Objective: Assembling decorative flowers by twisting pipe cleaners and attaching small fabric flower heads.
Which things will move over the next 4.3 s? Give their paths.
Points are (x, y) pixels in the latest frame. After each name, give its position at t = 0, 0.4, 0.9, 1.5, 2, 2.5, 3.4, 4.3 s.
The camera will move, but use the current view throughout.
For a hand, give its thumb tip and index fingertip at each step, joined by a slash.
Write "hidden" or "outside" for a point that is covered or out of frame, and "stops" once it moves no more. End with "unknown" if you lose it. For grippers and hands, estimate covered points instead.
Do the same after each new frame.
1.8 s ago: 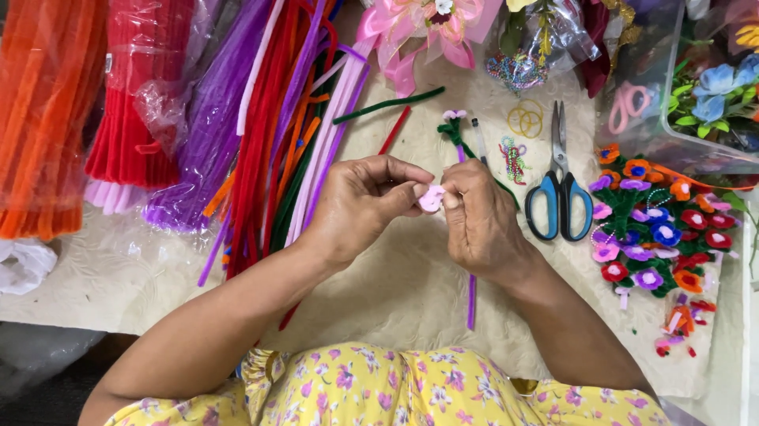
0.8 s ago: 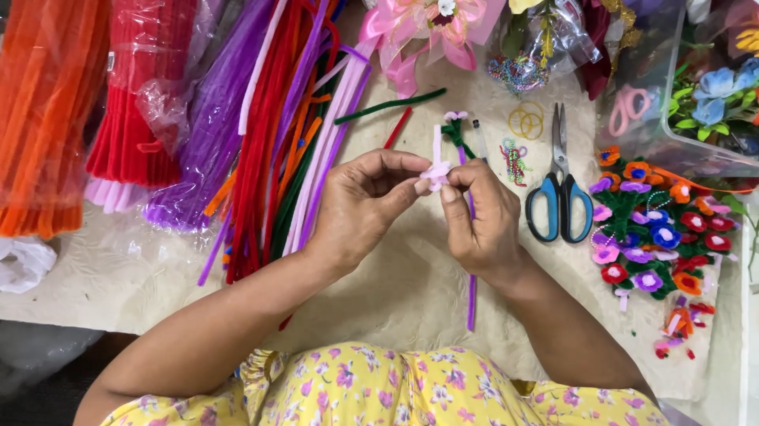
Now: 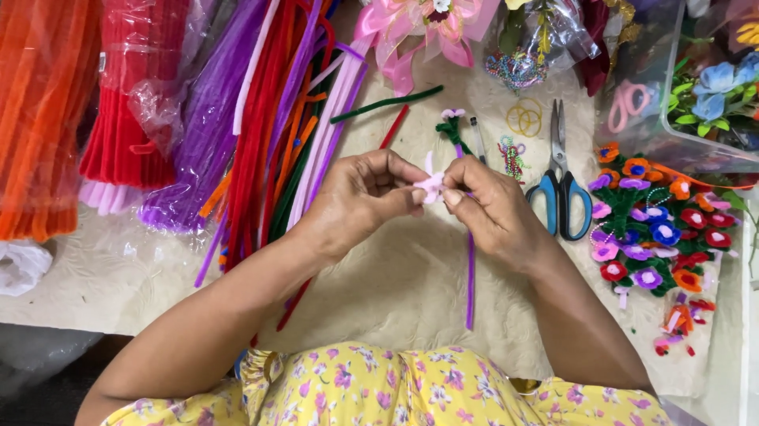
light pink pipe cleaner flower head: (431, 186) (433, 179) (430, 181) (432, 191) (425, 190) (421, 186) (419, 196) (352, 142)
red pipe cleaner: (389, 137) (389, 137) (389, 137) (389, 137) (389, 137) (389, 137) (389, 137) (400, 288)
left hand: (427, 195)/(429, 175) (428, 189)/(426, 180) (425, 182)/(426, 165) (437, 195)/(440, 174) (423, 181)/(427, 174) (417, 174)/(421, 173) (421, 180)/(427, 176) (352, 130)/(367, 120)
right hand: (447, 189)/(446, 199) (440, 187)/(442, 202) (430, 192)/(435, 194) (438, 196)/(434, 205) (438, 187)/(436, 200) (429, 193)/(424, 200) (422, 197)/(423, 213) (415, 253)/(412, 258)

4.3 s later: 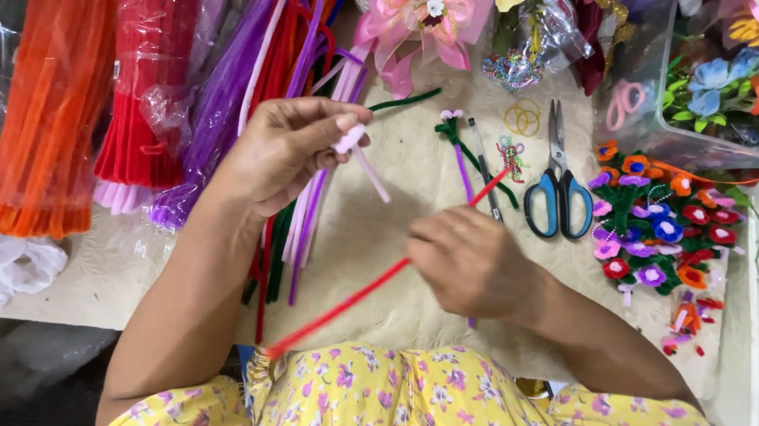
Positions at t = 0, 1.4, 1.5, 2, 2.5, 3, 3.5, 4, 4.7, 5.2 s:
light pink pipe cleaner flower head: (351, 140) (425, 181) stops
red pipe cleaner: (394, 271) (516, 119) (515, 119) (484, 127) (512, 136) (512, 135) (517, 134) (513, 147) (505, 130) (501, 153)
left hand: (351, 128)/(366, 118) (477, 114)/(484, 104) (483, 114)/(485, 107) (470, 100)/(465, 105) (491, 119)/(496, 117) (492, 124)/(490, 125) (495, 129)/(491, 133) (488, 150)/(477, 157) (487, 127)/(477, 137) (483, 152)/(471, 156)
right hand: (414, 247)/(411, 252) (543, 122)/(537, 132) (541, 124)/(537, 135) (504, 143)/(501, 151) (527, 138)/(526, 153) (533, 136)/(532, 147) (549, 138)/(537, 139) (546, 135)/(538, 148) (536, 138)/(529, 145) (532, 152)/(524, 156)

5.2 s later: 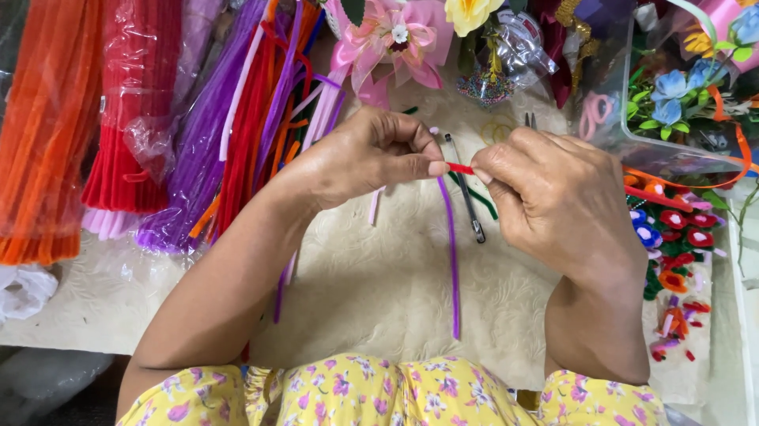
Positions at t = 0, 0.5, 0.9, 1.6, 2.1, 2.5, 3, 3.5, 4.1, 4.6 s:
red pipe cleaner: (465, 169) (461, 148) (465, 156) (460, 159) (456, 153) (463, 135) (569, 175) (457, 132) (559, 188) (469, 135)
left hand: (447, 169)/(437, 173) (449, 128)/(435, 147) (453, 146)/(442, 159) (451, 149)/(445, 153) (454, 146)/(449, 157) (458, 132)/(460, 118) (449, 125)/(454, 124) (450, 128)/(459, 109) (437, 149)/(435, 151) (393, 172)/(393, 157)
right hand: (494, 167)/(486, 171) (485, 155)/(481, 166) (479, 153)/(481, 167) (476, 157)/(474, 168) (463, 149)/(464, 163) (470, 137)/(465, 146) (462, 139)/(457, 145) (461, 142)/(455, 149) (438, 157)/(445, 168) (479, 149)/(464, 163)

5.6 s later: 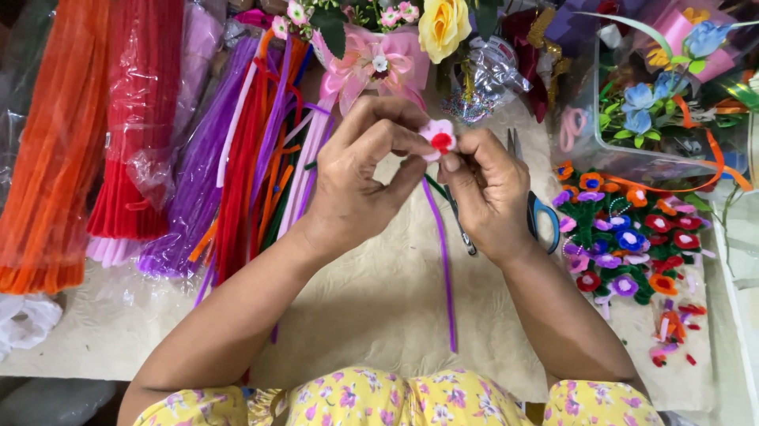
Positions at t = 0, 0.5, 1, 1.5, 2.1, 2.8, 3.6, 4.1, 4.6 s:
light pink pipe cleaner flower head: (436, 137) (433, 149) (424, 152) (425, 155) (434, 178) (426, 215) (414, 236) (420, 242) (421, 242)
red pipe cleaner: (442, 143) (440, 145) (433, 149) (433, 163) (434, 179) (500, 196) (480, 311) (475, 299) (474, 294)
left hand: (430, 147)/(432, 148) (435, 166)/(441, 128) (430, 147)/(440, 134) (427, 155)/(437, 145) (436, 182)/(452, 166) (422, 215)/(437, 196) (416, 238)/(419, 227) (412, 229)/(427, 231) (420, 254)/(432, 229)
right hand: (449, 152)/(443, 164) (455, 154)/(452, 163) (456, 155)/(441, 156) (447, 152)/(444, 153) (452, 169)/(448, 174) (452, 205)/(433, 208) (426, 229)/(413, 245) (437, 228)/(424, 246) (435, 233)/(407, 241)

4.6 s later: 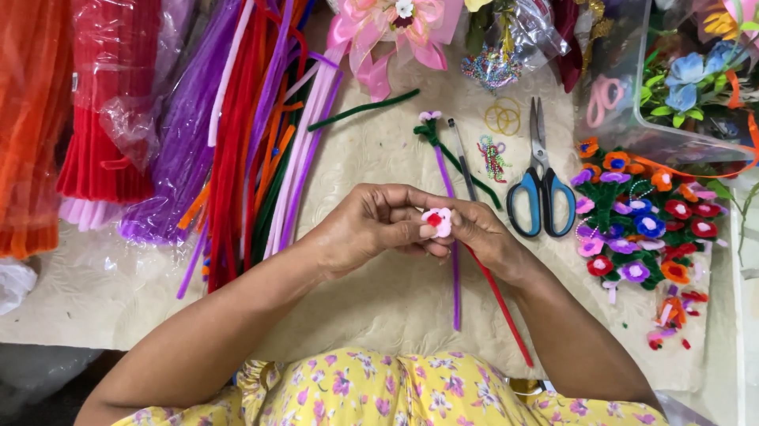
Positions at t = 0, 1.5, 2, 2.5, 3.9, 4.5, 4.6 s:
light pink pipe cleaner flower head: (436, 221) (431, 211) (428, 212) (425, 211) (425, 232) (445, 199) (433, 203)
red pipe cleaner: (489, 279) (464, 217) (467, 227) (468, 225) (519, 303) (444, 195) (432, 198)
left hand: (435, 234)/(449, 207) (421, 210)/(432, 203) (422, 214)/(430, 202) (422, 216)/(425, 204) (424, 221)/(440, 223) (437, 229)/(444, 193) (436, 219)/(436, 189)
right hand: (450, 211)/(416, 217) (441, 207)/(438, 197) (439, 209)/(433, 198) (435, 210)/(423, 201) (445, 215)/(432, 225) (454, 198)/(451, 214) (449, 204)/(444, 214)

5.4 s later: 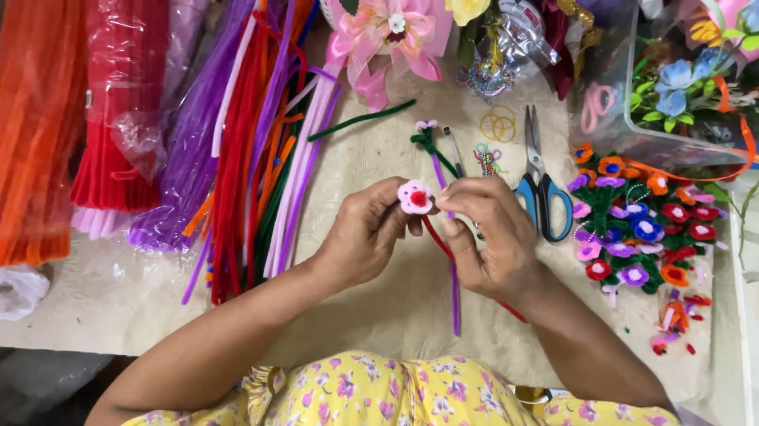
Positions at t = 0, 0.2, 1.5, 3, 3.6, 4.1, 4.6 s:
light pink pipe cleaner flower head: (415, 196) (435, 184) (467, 194) (442, 121) (430, 104) (384, 157) (312, 111)
red pipe cleaner: (446, 251) (449, 260) (434, 285) (447, 228) (440, 221) (403, 240) (359, 232)
left hand: (416, 202)/(425, 212) (433, 190)/(432, 209) (458, 209)/(440, 214) (440, 145)/(476, 144) (434, 126)/(457, 136) (393, 177)/(401, 176) (321, 123)/(336, 123)
right hand: (447, 217)/(439, 198) (456, 193)/(447, 173) (473, 187)/(485, 187) (522, 151)/(470, 144) (435, 154)/(415, 158) (403, 236)/(393, 250) (383, 256)/(371, 262)

